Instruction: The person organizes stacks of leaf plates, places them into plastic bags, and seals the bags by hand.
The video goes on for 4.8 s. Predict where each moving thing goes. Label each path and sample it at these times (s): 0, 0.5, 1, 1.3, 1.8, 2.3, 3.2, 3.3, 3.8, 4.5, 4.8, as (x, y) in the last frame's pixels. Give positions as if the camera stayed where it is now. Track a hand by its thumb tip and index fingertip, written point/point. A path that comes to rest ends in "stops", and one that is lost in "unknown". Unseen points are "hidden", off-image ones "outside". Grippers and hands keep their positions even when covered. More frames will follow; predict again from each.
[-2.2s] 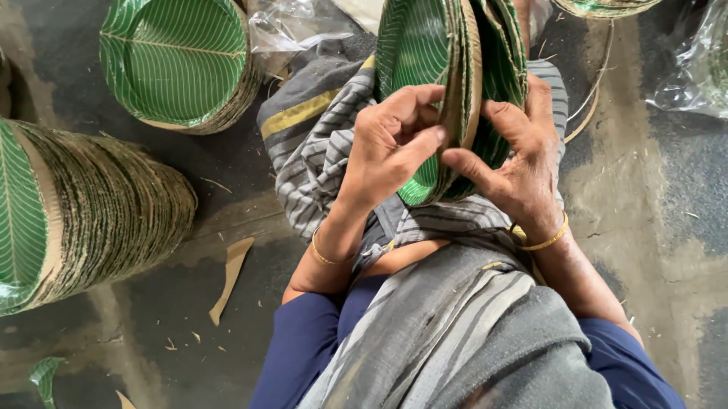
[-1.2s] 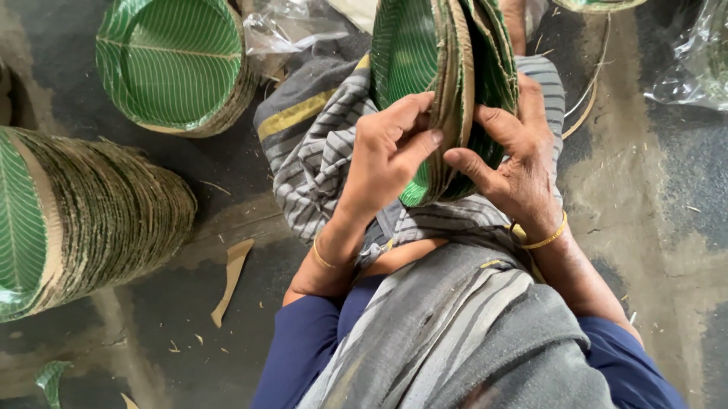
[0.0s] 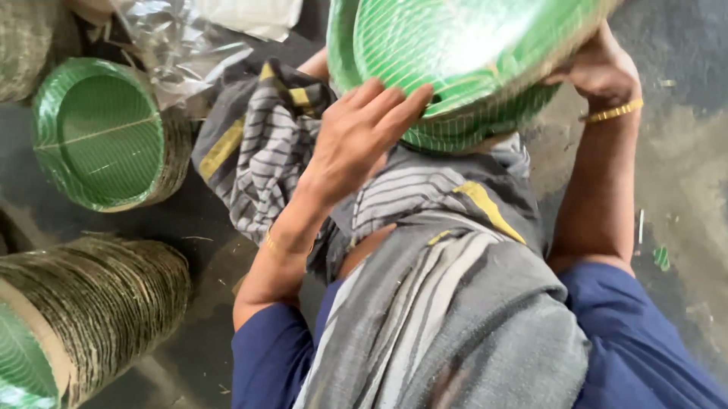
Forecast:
stack of green leaf plates: (466, 51) (470, 52) (457, 41) (460, 38) (470, 29) (470, 38) (449, 58) (448, 59) (447, 46) (461, 44) (425, 41)
clear plastic bag: (176, 51) (176, 51) (176, 51) (176, 51) (176, 51) (176, 51) (176, 51) (176, 51) (148, 51) (342, 32) (351, 48)
left hand: (395, 113)/(414, 79) (420, 125)/(427, 115) (486, 82)/(502, 8) (499, 86)/(507, 4) (495, 110)/(512, 23) (392, 41)/(384, 17) (362, 27)/(345, 34) (282, 29)/(269, 26) (164, 8)/(160, 10) (432, 66)/(419, 25) (399, 59)/(403, 41)
right hand: (541, 82)/(556, 12) (517, 93)/(551, 48) (581, 40)/(585, 24) (531, 72)/(548, 46) (564, 32)/(561, 22) (524, 58)/outside (369, 106)/(382, 21) (368, 103)/(381, 29) (363, 102)/(368, 32) outside outside

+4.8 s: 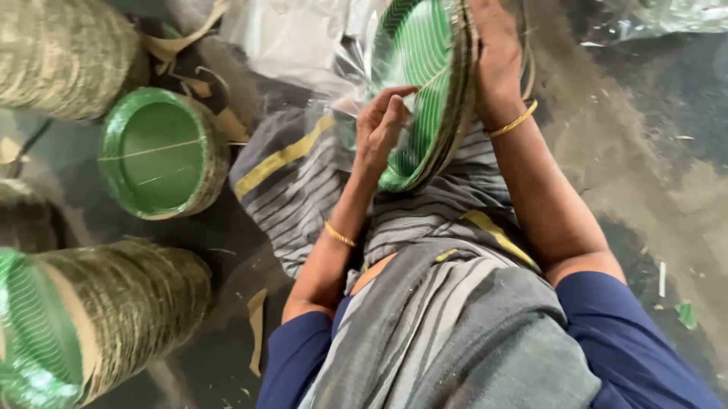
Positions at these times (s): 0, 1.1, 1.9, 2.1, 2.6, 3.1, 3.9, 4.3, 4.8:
stack of green leaf plates: (427, 89) (438, 92) (450, 86) stops
clear plastic bag: (364, 91) (375, 107) (434, 88) (448, 98) (469, 99) (463, 67) (430, 90) (399, 102) (416, 105)
left hand: (404, 102)/(409, 88) (437, 135)/(427, 101) (451, 173)/(455, 150) (388, 113)/(383, 111) (402, 25)/outside (332, 50)/(331, 63) (291, 142)/(300, 128) (295, 135)/(277, 123) (471, 134)/(468, 113)
right hand: (474, 10)/(458, 7) (497, 72)/(496, 7) (515, 81)/(506, 75) (531, 75)/(521, 74) (532, 84)/(525, 87) (670, 58)/(563, 33) (497, 81)/(503, 65) (493, 84)/(496, 89) (483, 96)/(488, 102)

